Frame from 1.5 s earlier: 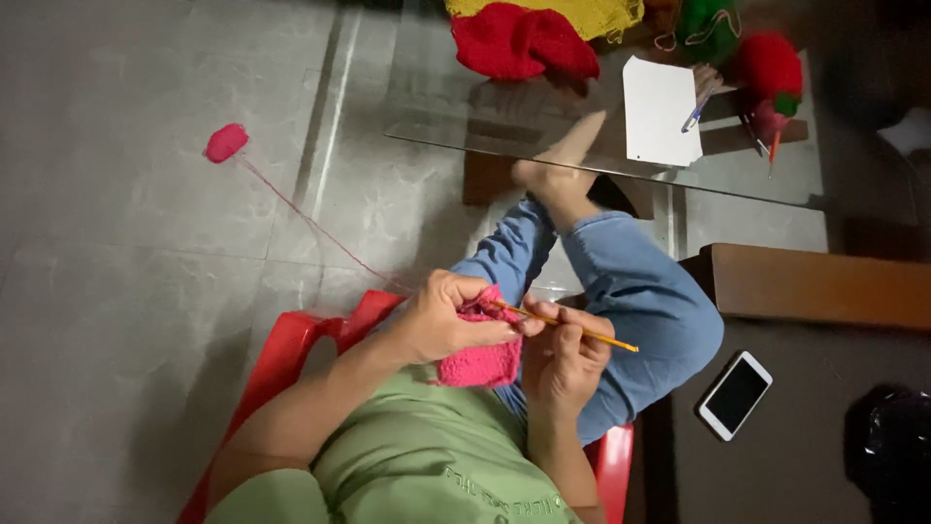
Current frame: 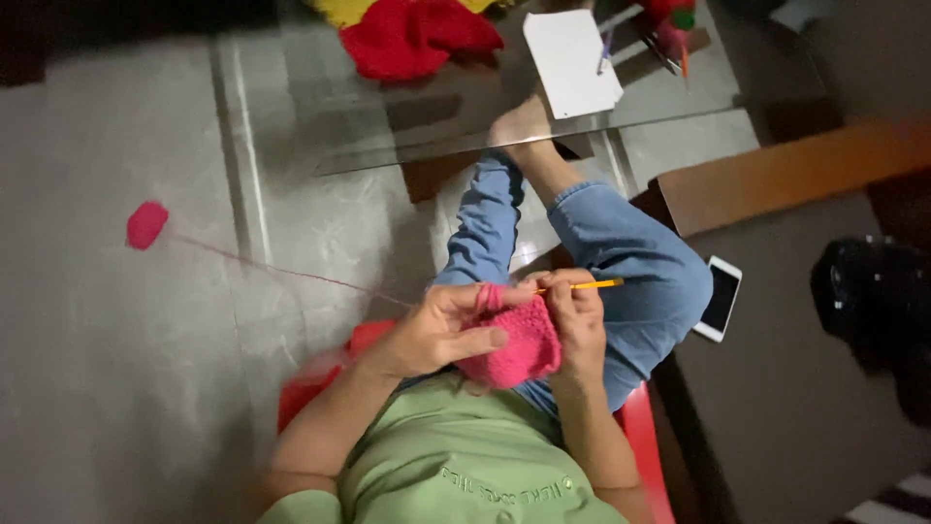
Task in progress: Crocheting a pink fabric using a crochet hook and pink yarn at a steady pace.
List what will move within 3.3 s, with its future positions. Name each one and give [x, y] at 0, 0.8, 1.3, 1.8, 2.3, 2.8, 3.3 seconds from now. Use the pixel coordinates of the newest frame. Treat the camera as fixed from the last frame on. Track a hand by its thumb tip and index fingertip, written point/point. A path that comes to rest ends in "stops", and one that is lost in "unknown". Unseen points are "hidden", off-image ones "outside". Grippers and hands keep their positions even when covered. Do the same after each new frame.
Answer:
pink crocheted fabric with working yarn: [512, 344] [547, 463] [544, 456] [518, 426] [487, 399] stops
orange crochet hook: [579, 287] [617, 397] [615, 393] [604, 376] [567, 403] [543, 393] [556, 391]
left hand: [514, 335]/[528, 291] [415, 299]/[422, 303] [422, 370]/[483, 318] [450, 437]/[495, 309] [512, 378]/[488, 280] [516, 382]/[497, 283] [516, 389]/[508, 301]
right hand: [560, 282]/[546, 284] [609, 395]/[591, 391] [607, 396]/[591, 388] [592, 376]/[578, 369] [546, 391]/[531, 377] [530, 378]/[519, 372] [540, 378]/[534, 374]

